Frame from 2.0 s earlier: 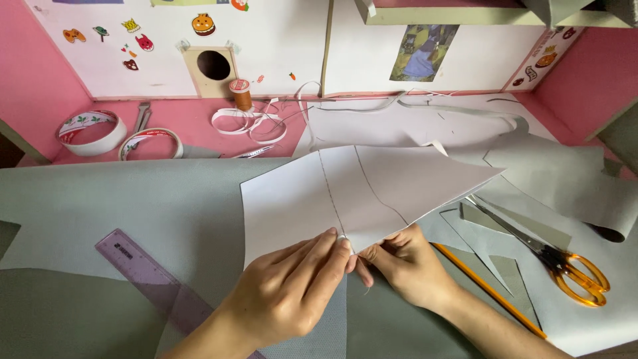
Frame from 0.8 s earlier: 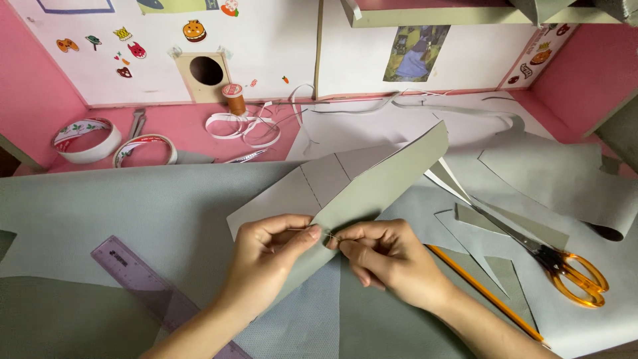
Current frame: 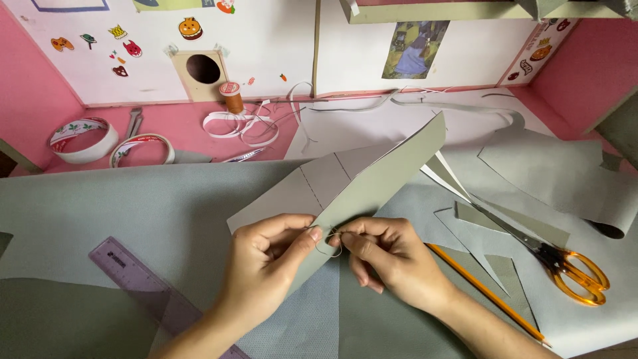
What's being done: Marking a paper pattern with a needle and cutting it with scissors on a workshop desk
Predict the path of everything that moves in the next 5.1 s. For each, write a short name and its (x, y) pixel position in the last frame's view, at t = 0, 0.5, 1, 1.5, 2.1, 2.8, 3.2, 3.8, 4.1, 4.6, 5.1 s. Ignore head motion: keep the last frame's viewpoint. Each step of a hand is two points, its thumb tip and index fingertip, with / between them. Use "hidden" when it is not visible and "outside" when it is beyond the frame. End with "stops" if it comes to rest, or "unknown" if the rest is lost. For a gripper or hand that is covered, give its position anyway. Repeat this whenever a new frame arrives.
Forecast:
white paper pattern with gray-green backing: (334, 194) (335, 197) (333, 192) (329, 199) (329, 198) (324, 192) (325, 184) (329, 183) (333, 197) (335, 202) (343, 212)
sewing needle: (334, 233) (333, 235) hidden hidden hidden hidden hidden hidden hidden (413, 160) (383, 175)
thin brown thread: (330, 251) (332, 258) (344, 273) (356, 289) (354, 284) (342, 248) (336, 228) (350, 218) (356, 213) (367, 206) (371, 275)
left hand: (318, 233)/(323, 237) (322, 237)/(326, 240) (321, 268)/(337, 242) (327, 276)/(333, 259) (333, 284)/(337, 273) (314, 262)/(337, 263) (313, 226)/(315, 239) (316, 254)/(320, 252) (324, 260)/(325, 260) (303, 248)/(315, 245) (331, 310)/(334, 273)
right hand: (349, 236)/(334, 251) (347, 238)/(330, 252) (346, 242)/(353, 268) (340, 253)/(340, 272) (349, 251)/(347, 262) (342, 247)/(340, 260) (424, 157)/(411, 177) (331, 210)/(328, 225) (378, 167)/(374, 178) (421, 127)/(408, 133) (393, 183)/(396, 174)

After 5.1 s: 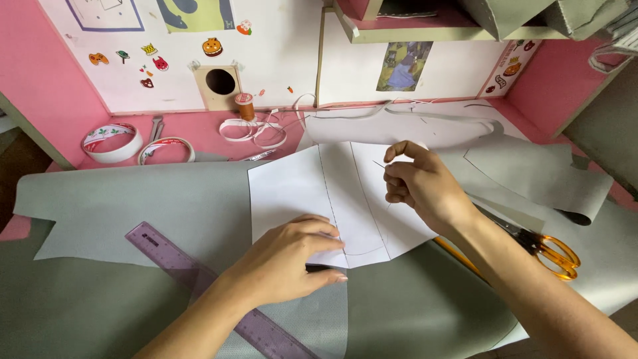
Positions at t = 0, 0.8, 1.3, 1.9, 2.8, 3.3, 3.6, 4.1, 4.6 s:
sewing needle: (382, 166) (356, 199) (337, 220) (339, 214) (341, 199) (353, 195) (344, 202) (341, 221) (345, 248)
thin brown thread: (373, 250) (361, 266) (353, 277) (349, 259) (351, 280) (337, 246) (334, 242) (340, 245) (347, 259)
left hand: (341, 279)/(342, 250) (338, 225)/(339, 216) (339, 214)/(343, 224) (337, 211)/(338, 209) (352, 235)/(357, 234) (330, 219)/(336, 218) (326, 215)/(329, 210) (335, 224)/(339, 223) (336, 240)/(341, 239)
right hand: (390, 172)/(393, 164) (361, 207)/(353, 186) (339, 224)/(326, 187) (341, 216)/(331, 226) (349, 207)/(339, 213) (360, 198)/(348, 197) (351, 211)/(346, 212) (344, 220)/(344, 218) (337, 244)/(337, 237)

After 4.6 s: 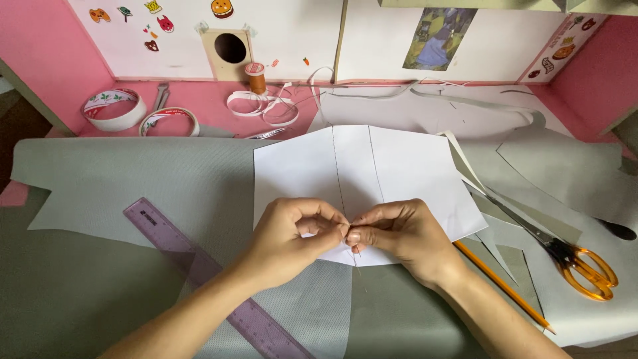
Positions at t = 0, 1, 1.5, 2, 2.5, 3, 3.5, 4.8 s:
left hand: (345, 233)/(350, 232) (343, 237)/(341, 235) (343, 237)/(343, 235) (342, 235)/(344, 232) (342, 236)/(344, 232) (340, 237)/(344, 230) (345, 236)/(344, 236) (348, 217)/(346, 239)
right hand: (345, 237)/(346, 230) (346, 240)/(345, 223) (345, 243)/(343, 224) (344, 243)/(345, 212) (342, 246)/(345, 220) (343, 244)/(364, 214) (343, 238)/(342, 228) (348, 227)/(345, 239)

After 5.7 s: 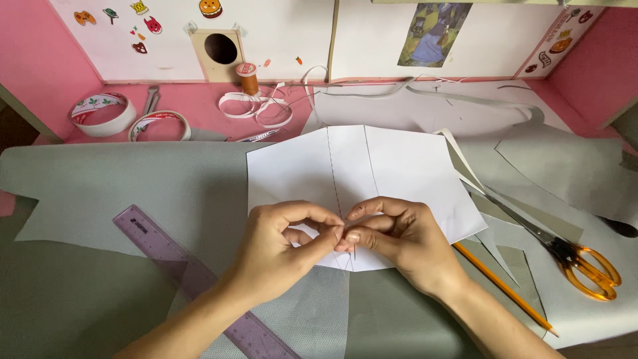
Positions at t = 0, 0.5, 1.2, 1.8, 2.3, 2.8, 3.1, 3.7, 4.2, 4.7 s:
sewing needle: (353, 245) (352, 254) (353, 248) (342, 231) (341, 220) (338, 222) stops
thin brown thread: (347, 259) (349, 263) (348, 257) (333, 228) (330, 233) stops
left hand: (340, 228)/(344, 231) (345, 238)/(347, 238) (346, 236)/(353, 234) (332, 218)/(333, 226) (333, 217)/(325, 226) (328, 223)/(325, 229) stops
right hand: (351, 235)/(348, 220) (350, 246)/(346, 224) (350, 247)/(349, 212) (343, 243)/(338, 245) (346, 238)/(343, 246) (343, 240)/(339, 245) (343, 241)/(339, 244) (342, 242)/(338, 246) (341, 244)/(339, 250) (340, 245)/(340, 254)

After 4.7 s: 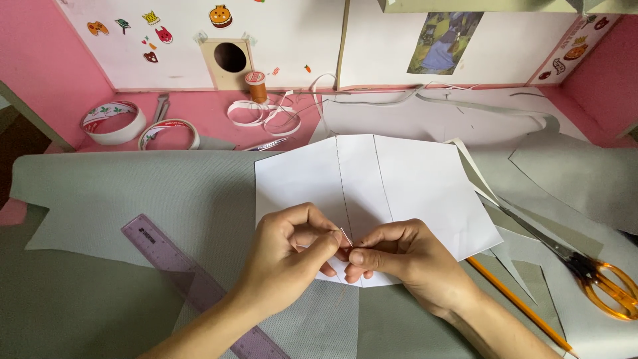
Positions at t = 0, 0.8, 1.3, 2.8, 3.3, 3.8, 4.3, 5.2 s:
thin brown thread: (338, 249) (337, 235) (345, 234) (338, 222) (347, 223) (345, 230) (347, 226) (352, 235)
left hand: (338, 235)/(334, 245) (339, 236)/(339, 246) (345, 234)/(349, 233) (326, 208)/(329, 214) (347, 231)/(348, 223) (338, 232)/(345, 233) (332, 237)/(339, 238) (348, 244)/(356, 216)
right hand: (350, 258)/(350, 267) (350, 259)/(349, 266) (351, 257)/(351, 263) (352, 255)/(353, 265) (354, 247)/(353, 254) (350, 253)/(352, 261) (360, 241)/(368, 251) (356, 242)/(354, 256)

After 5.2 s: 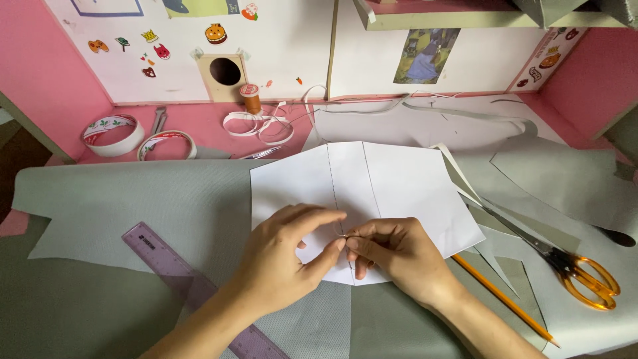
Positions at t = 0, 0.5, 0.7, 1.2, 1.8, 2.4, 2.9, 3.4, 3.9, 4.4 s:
sewing needle: (347, 239) (346, 238) (344, 237) (344, 236) (340, 239) (349, 226) (380, 227) (409, 229) stops
thin brown thread: (343, 235) (329, 229) (330, 230) (338, 233) (327, 224) (336, 217) (352, 239) (353, 252) (370, 254) (370, 252)
orange-handled scissors: (557, 260) (557, 260) (557, 260) (557, 260) (557, 260) (557, 260) (557, 260) (557, 260) (566, 263) (569, 267)
left hand: (339, 243)/(346, 217) (305, 226)/(306, 228) (328, 240)/(337, 213) (332, 235)/(334, 233) (306, 223)/(308, 216) (352, 242)/(344, 255) (355, 246)/(351, 247) (353, 254)/(358, 243) (354, 254)/(356, 253) (353, 255)/(357, 251)
right hand: (347, 242)/(345, 256) (348, 240)/(348, 255) (347, 237)/(342, 253) (348, 239)/(340, 248) (343, 242)/(347, 262) (352, 233)/(352, 249) (354, 240)/(359, 230) (442, 225)/(458, 190) (588, 285)/(569, 263) (601, 297)/(581, 264)

